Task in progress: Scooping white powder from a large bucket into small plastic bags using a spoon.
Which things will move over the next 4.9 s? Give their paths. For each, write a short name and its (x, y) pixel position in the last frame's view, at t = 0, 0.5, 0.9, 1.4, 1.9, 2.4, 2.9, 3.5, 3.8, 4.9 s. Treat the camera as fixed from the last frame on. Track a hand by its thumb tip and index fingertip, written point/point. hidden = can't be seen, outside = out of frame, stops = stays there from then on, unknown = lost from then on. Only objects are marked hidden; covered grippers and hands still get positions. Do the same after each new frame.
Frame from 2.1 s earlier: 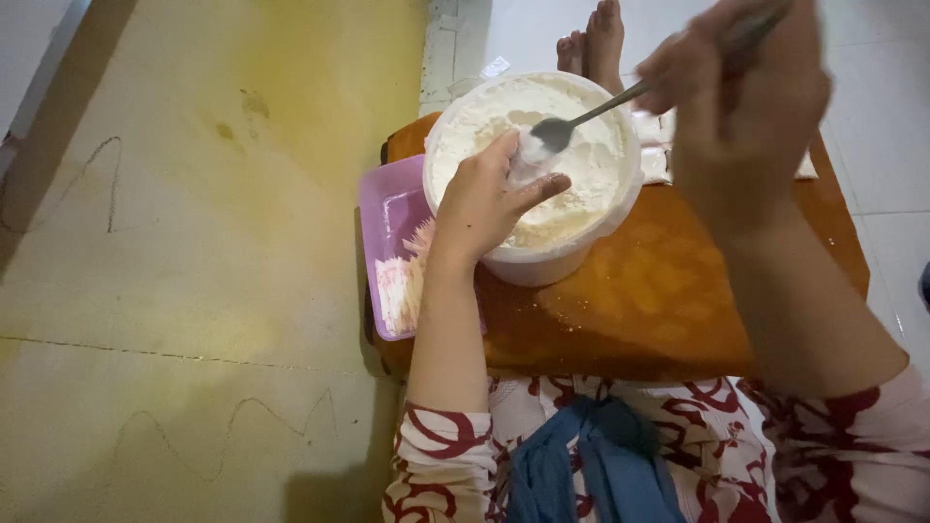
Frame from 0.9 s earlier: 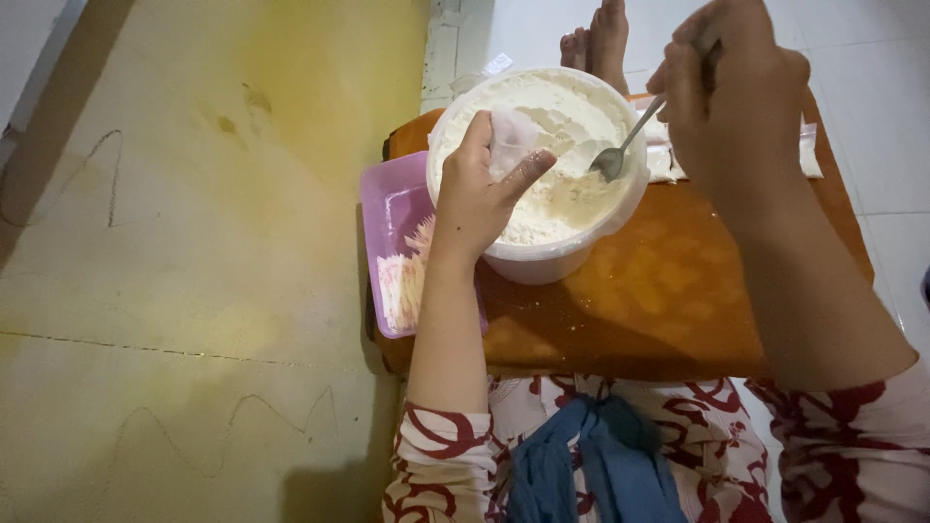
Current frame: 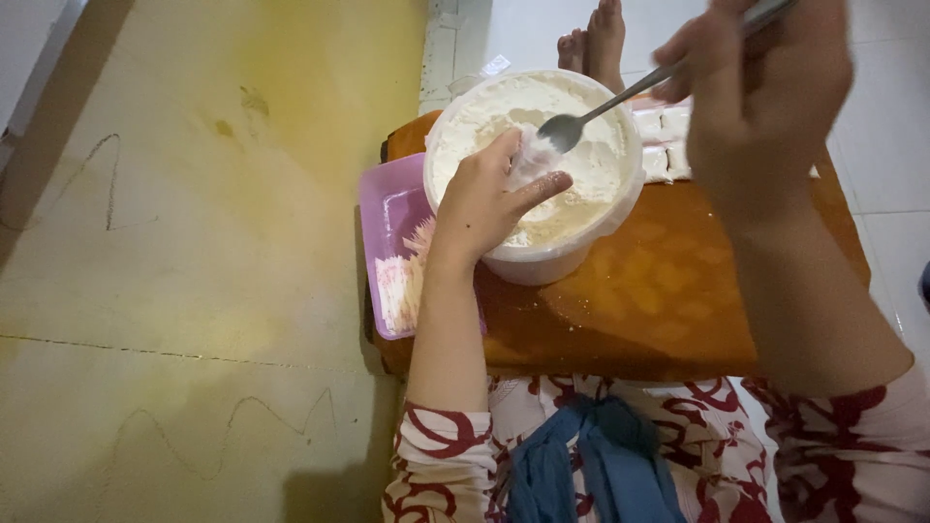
long metal spoon: (632, 92) (671, 87) (644, 119) (659, 118) (683, 85) (600, 113) (669, 81) (619, 128) (636, 123) (583, 133)
small clear plastic zip bag: (533, 157) (515, 143) (516, 139) (520, 143) (535, 155) (531, 160) (512, 137) (505, 138) (507, 137) (525, 154)
left hand: (573, 182)/(530, 173) (556, 153)/(522, 141) (555, 151)/(513, 157) (562, 155)/(523, 154) (574, 177)/(526, 178) (577, 180)/(540, 166) (548, 147)/(519, 131) (551, 150)/(505, 149) (550, 148)/(510, 156) (566, 170)/(528, 167)
right hand: outside outside/(768, 1) (662, 60)/(677, 58) (714, 30)/(723, 24) outside (638, 48)/(668, 53) (761, 13)/(778, 11) (631, 86)/(644, 81) (682, 52)/(699, 53) (617, 122)/(647, 123)

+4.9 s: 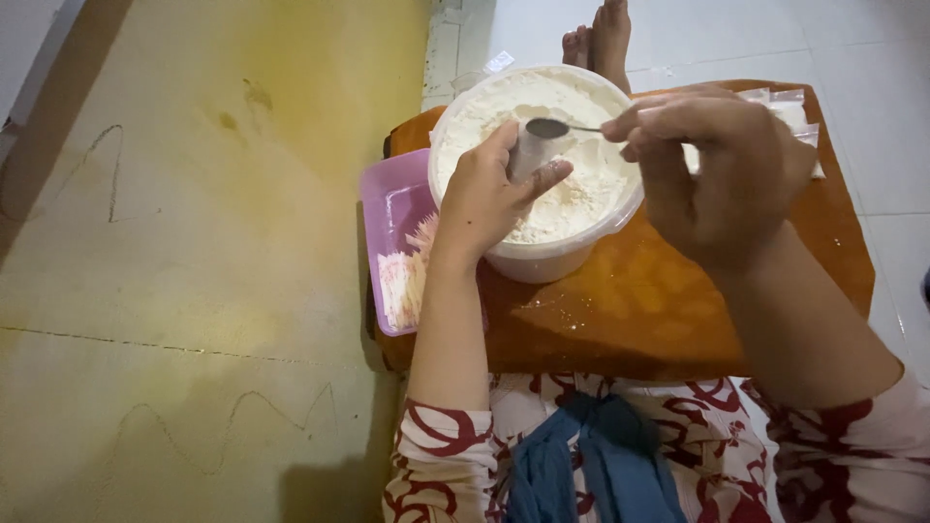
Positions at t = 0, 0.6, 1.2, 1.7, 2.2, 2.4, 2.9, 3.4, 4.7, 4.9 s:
long metal spoon: (593, 129) (620, 115) (642, 110) (676, 73) (589, 134) (637, 101) (622, 124) (623, 129) (624, 114) (644, 103)
small clear plastic zip bag: (532, 151) (504, 135) (512, 135) (535, 148) (528, 152) (524, 146) (502, 136) (505, 135) (521, 146) (496, 139)
left hand: (573, 167)/(535, 165) (549, 141)/(512, 133) (554, 141)/(514, 151) (570, 172)/(517, 132) (571, 166)/(527, 164) (561, 153)/(530, 145) (544, 142)/(509, 138) (548, 142)/(509, 145) (562, 158)/(521, 164) (532, 136)/(513, 125)
right hand: (627, 119)/(658, 119) (647, 71)/(667, 73) (699, 41)/(706, 38) outside (630, 121)/(646, 132) (733, 96)/(773, 98) (646, 94)/(661, 101) (650, 76)/(671, 82) (683, 108)/(696, 118) (692, 58)/(726, 72)

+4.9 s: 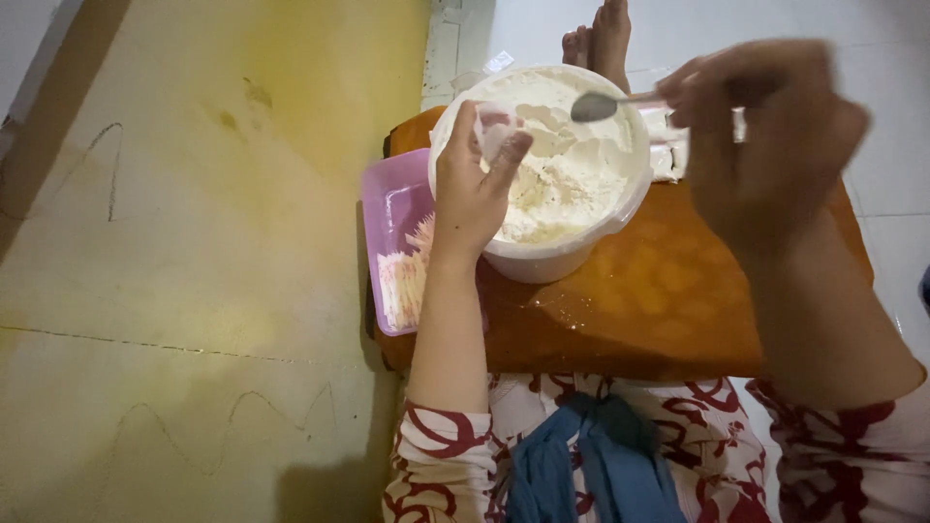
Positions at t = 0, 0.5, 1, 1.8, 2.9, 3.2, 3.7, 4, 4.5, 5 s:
long metal spoon: (642, 99) (599, 130) (622, 121) (667, 73) (631, 131) (634, 133) (632, 142) (655, 114) (633, 87) (641, 95)
small clear plastic zip bag: (494, 137) (498, 134) (502, 133) (533, 152) (494, 138) (493, 134) (497, 137) (512, 139) (532, 152) (503, 140)
left hand: (530, 133)/(512, 122) (543, 141)/(505, 132) (545, 142)/(506, 123) (566, 177)/(513, 137) (535, 136)/(503, 133) (537, 137)/(504, 128) (543, 137)/(501, 149) (554, 148)/(509, 160) (570, 176)/(530, 154) (542, 138)/(519, 131)
right hand: (690, 54)/(724, 67) (615, 117)/(623, 116) (662, 59)/(679, 64) outside (672, 67)/(700, 74) (675, 65)/(700, 67) (675, 64)/(695, 66) (735, 35)/(747, 25) outside (727, 100)/(784, 99)

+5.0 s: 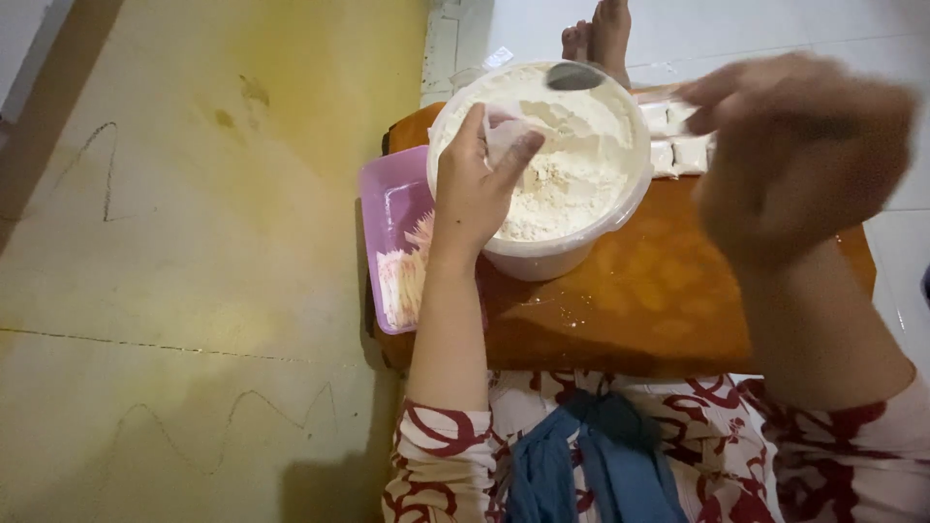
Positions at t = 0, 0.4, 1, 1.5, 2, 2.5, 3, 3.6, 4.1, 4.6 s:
long metal spoon: (642, 90) (648, 122) (585, 120) (570, 89) (566, 98) (574, 98) (577, 108) (574, 116) (575, 115) (561, 116)
small clear plastic zip bag: (503, 137) (497, 133) (497, 132) (479, 130) (478, 131) (473, 130) (482, 130) (488, 134) (489, 134) (477, 132)
left hand: (542, 134)/(519, 128) (543, 134)/(501, 134) (541, 136)/(501, 119) (527, 128)/(490, 108) (525, 122)/(487, 114) (512, 129)/(457, 103) (535, 130)/(493, 118) (537, 133)/(496, 126) (544, 133)/(496, 122) (525, 136)/(492, 120)
right hand: (730, 95)/(788, 93) (674, 76)/(697, 84) (601, 111)/(602, 114) (590, 70)/(601, 68) (584, 66)/(600, 65) (597, 57)/(607, 47) (590, 64)/(604, 56) (591, 66)/(591, 77) (593, 56)/(581, 81) (583, 63)/(570, 78)

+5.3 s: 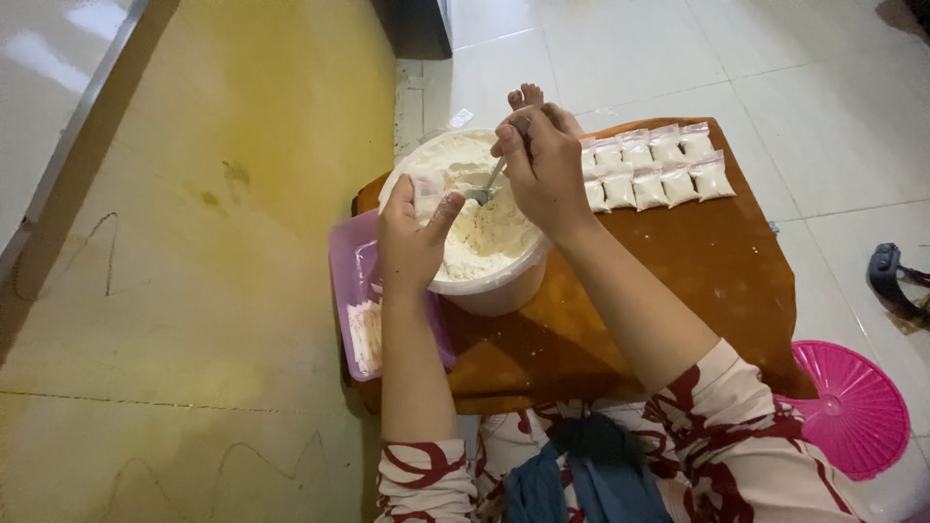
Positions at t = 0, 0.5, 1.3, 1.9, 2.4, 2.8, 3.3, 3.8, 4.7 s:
long metal spoon: (497, 171) (497, 171) (496, 172) (498, 169) (497, 172) (499, 171) (553, 179) (535, 190) (552, 153)
small clear plastic zip bag: (427, 195) (427, 194) (426, 196) (427, 194) (428, 192) (425, 189) (434, 192) (445, 191) (475, 204)
left hand: (471, 192)/(443, 185) (467, 189)/(440, 184) (468, 189)/(441, 184) (468, 190)/(442, 183) (463, 191)/(431, 175) (453, 187)/(410, 169) (466, 195)/(436, 203) (476, 196)/(448, 206) (507, 224)/(470, 216)
right hand: (503, 122)/(502, 139) (503, 121)/(499, 141) (505, 123)/(500, 141) (508, 118)/(502, 141) (501, 128)/(501, 146) (504, 153)/(505, 153) (559, 134)/(580, 133) (534, 150)/(557, 149) (603, 93)/(614, 92)

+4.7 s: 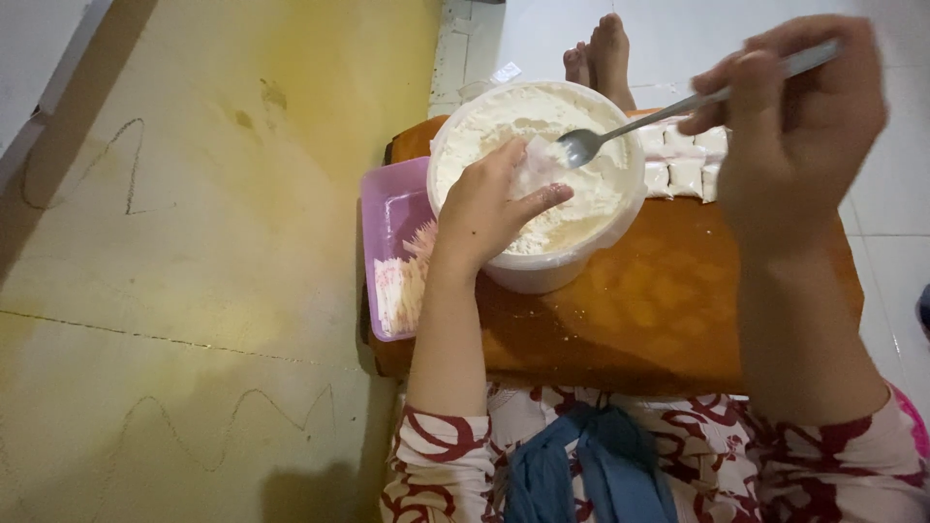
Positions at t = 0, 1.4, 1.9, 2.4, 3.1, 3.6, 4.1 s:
long metal spoon: (661, 115) (636, 153) (674, 119) (641, 122) (677, 132) (635, 146) (644, 139)
small clear plastic zip bag: (539, 166) (523, 153) (531, 159) (541, 171) (513, 153) (521, 155) (524, 155)
left hand: (573, 193)/(530, 179) (564, 165)/(522, 162) (570, 177)/(525, 170) (578, 196)/(534, 183) (552, 160)/(524, 149) (564, 168)/(521, 166) (566, 169)/(522, 166)
right hand: (749, 47)/(764, 48) (642, 103)/(673, 107) (749, 51)/(765, 56) (695, 63)/(729, 62) (719, 86)/(754, 81) (640, 107)/(670, 108) (675, 90)/(693, 96)

